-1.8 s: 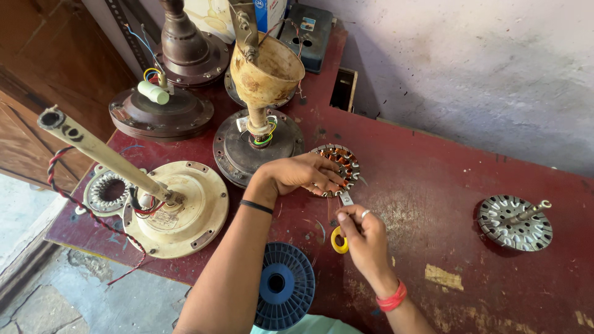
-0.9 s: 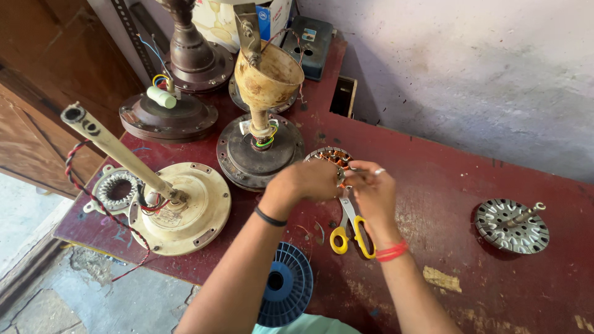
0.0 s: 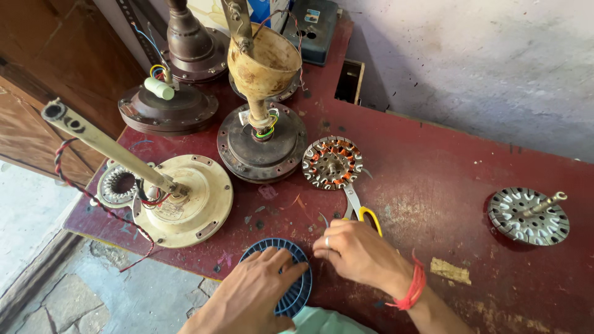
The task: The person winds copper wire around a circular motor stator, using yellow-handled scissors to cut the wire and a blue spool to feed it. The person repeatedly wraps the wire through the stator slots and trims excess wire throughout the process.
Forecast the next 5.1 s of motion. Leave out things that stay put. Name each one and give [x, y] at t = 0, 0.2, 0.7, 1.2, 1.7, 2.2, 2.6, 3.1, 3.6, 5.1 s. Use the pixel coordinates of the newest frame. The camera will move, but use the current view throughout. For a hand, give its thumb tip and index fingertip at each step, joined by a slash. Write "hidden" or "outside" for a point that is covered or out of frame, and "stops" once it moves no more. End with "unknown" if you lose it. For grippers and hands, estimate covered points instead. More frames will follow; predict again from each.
blue spool of copper wire: [277, 274] [272, 263] [294, 284] [270, 239] [253, 227] [251, 212] [265, 238] [258, 250] stops
thin copper wire strand: [308, 223] [310, 205] [340, 183] [330, 179] [308, 195] [289, 210] [300, 194] [295, 191] [298, 186] [331, 182]
left hand: [283, 329]/[301, 267] [293, 313]/[298, 254] [276, 287]/[277, 217] [244, 223]/[235, 166] [199, 199]/[211, 162] [269, 206]/[246, 169] [290, 239]/[267, 207] [304, 156]/[304, 158] [308, 130]/[305, 132] [313, 167]/[314, 162]
right hand: [320, 254]/[319, 251] [326, 239]/[325, 239] [353, 182]/[347, 183] [337, 184]/[328, 183] [297, 210]/[302, 208] [292, 216]/[290, 215] [307, 200]/[309, 197] [334, 203]/[337, 199] [314, 228]/[315, 222] [341, 175]/[336, 183]

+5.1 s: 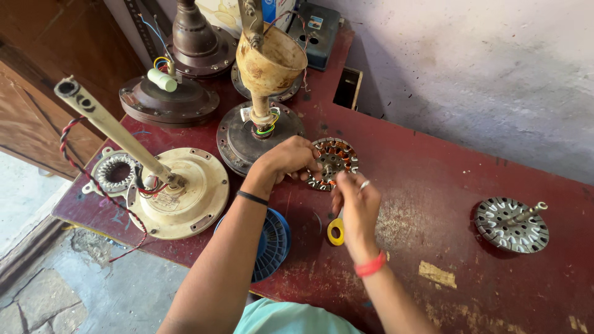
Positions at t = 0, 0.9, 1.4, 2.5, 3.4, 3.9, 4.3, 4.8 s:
thin copper wire strand: [330, 182] [312, 198] [318, 171] [291, 190] [316, 219] [330, 161] [331, 150] [335, 149]
left hand: [313, 167]/[314, 163] [317, 153]/[320, 160] [316, 210]/[320, 214] [313, 133]/[318, 138] [329, 171]/[348, 167] [327, 200]/[335, 205] [331, 149]/[330, 162] [324, 134]/[321, 134]
right hand: [341, 176]/[335, 183] [316, 220]/[312, 216] [323, 165]/[322, 161] [298, 248]/[295, 247] [307, 244]/[301, 240] [335, 152]/[332, 150] [339, 147]/[335, 146] [345, 158]/[340, 160]

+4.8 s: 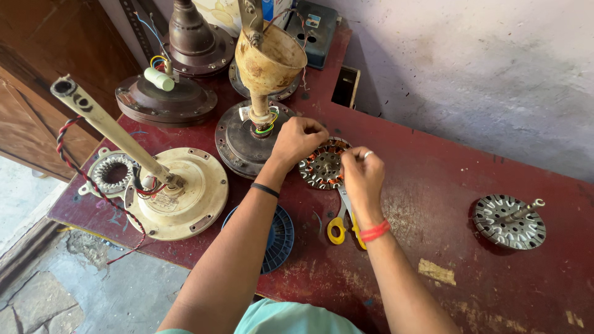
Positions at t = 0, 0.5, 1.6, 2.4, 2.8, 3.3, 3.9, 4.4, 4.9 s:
blue spool of copper wire: [273, 237] [273, 237] [273, 237] [273, 237] [267, 232] [257, 220] [267, 194] [251, 232] [266, 237]
thin copper wire strand: [336, 148] [309, 204] [327, 178] [329, 218] [301, 235] [327, 208] [288, 219] [299, 199] [316, 199]
left hand: [325, 133]/[322, 134] [318, 158]/[321, 160] [320, 216]/[323, 225] [277, 247]/[294, 205] [255, 271]/[278, 211] [273, 213]/[252, 181] [276, 193]/[258, 163] [284, 274]/[268, 207] [331, 159]/[320, 158]
right hand: [346, 157]/[341, 160] [313, 231]/[308, 233] [331, 178]/[328, 175] [333, 247]/[334, 240] [284, 265]/[290, 262] [298, 271]/[298, 272] [283, 232]/[285, 230] [300, 208]/[302, 201] [319, 216]/[322, 212]

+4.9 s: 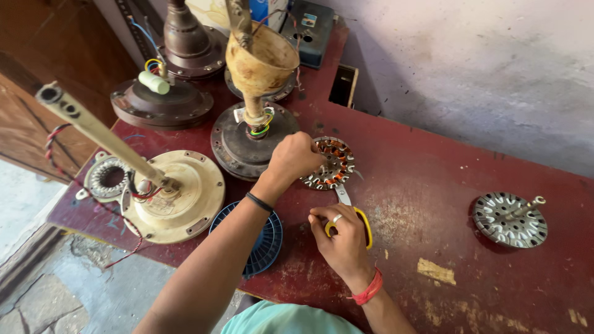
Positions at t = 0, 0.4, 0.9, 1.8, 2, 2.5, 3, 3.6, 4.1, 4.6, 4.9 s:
thin copper wire strand: [309, 199] [290, 193] [283, 185] [285, 201] [298, 211] [311, 163] [305, 214] [318, 186] [304, 209] [285, 190] [306, 215]
left hand: [324, 159]/[313, 158] [307, 139]/[308, 141] [301, 136]/[298, 143] [333, 142]/[334, 132] [319, 169]/[318, 158] [305, 214]/[308, 201] [311, 164]/[316, 169] [311, 172]/[313, 177] [305, 137]/[311, 143] [307, 130]/[317, 126] [333, 158]/[350, 153]
right hand: [312, 216]/[314, 212] [308, 220]/[311, 216] [284, 241]/[284, 208] [281, 248]/[275, 228] [299, 231]/[289, 223] [318, 151]/[314, 154] [305, 251]/[299, 249] [322, 194]/[318, 194] [307, 240]/[304, 238] [293, 252]/[290, 250] [298, 244]/[295, 243]

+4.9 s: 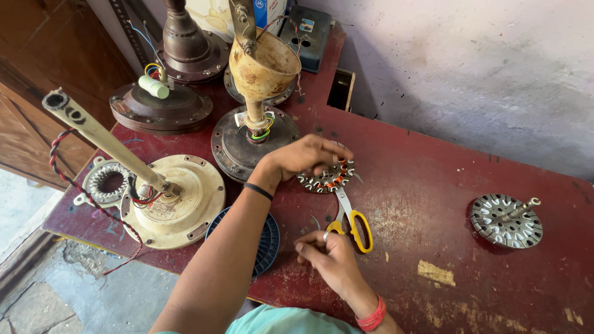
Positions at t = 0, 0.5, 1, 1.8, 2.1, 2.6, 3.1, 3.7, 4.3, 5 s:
thin copper wire strand: [306, 218] [334, 174] [339, 159] [317, 169] [319, 186] [301, 224] [288, 217] [318, 210] [333, 163] [317, 194]
left hand: [333, 161]/[349, 157] [318, 189]/[325, 196] [328, 168]/[328, 176] [312, 205]/[314, 212] [315, 188]/[316, 192] [310, 149]/[313, 159] [309, 133]/[319, 134] [325, 167]/[343, 165] [331, 184]/[336, 190] [319, 158]/[325, 166]
right hand: [299, 247]/[295, 247] [338, 170]/[337, 167] [347, 152]/[340, 153] [322, 166]/[324, 164] [327, 185]/[322, 188] [303, 270]/[297, 268] [286, 273]/[284, 276] [307, 244]/[302, 245] [339, 162]/[339, 161] [318, 213]/[311, 210]

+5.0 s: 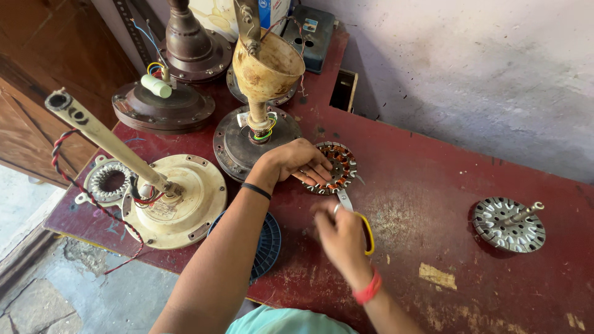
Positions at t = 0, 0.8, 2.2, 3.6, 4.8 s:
blue spool of copper wire: [261, 244] [261, 244] [261, 244] [261, 244] [271, 203]
thin copper wire strand: [320, 197] [321, 175] [344, 198] [329, 225] [304, 220]
left hand: [323, 160]/[329, 169] [318, 204]/[320, 207] [334, 168]/[352, 159] [316, 188]/[319, 191] [261, 204]/[244, 166]
right hand: [321, 216]/[314, 213] [325, 174]/[320, 171] [347, 222]/[342, 219] [343, 290]/[337, 286] [268, 274]/[288, 235]

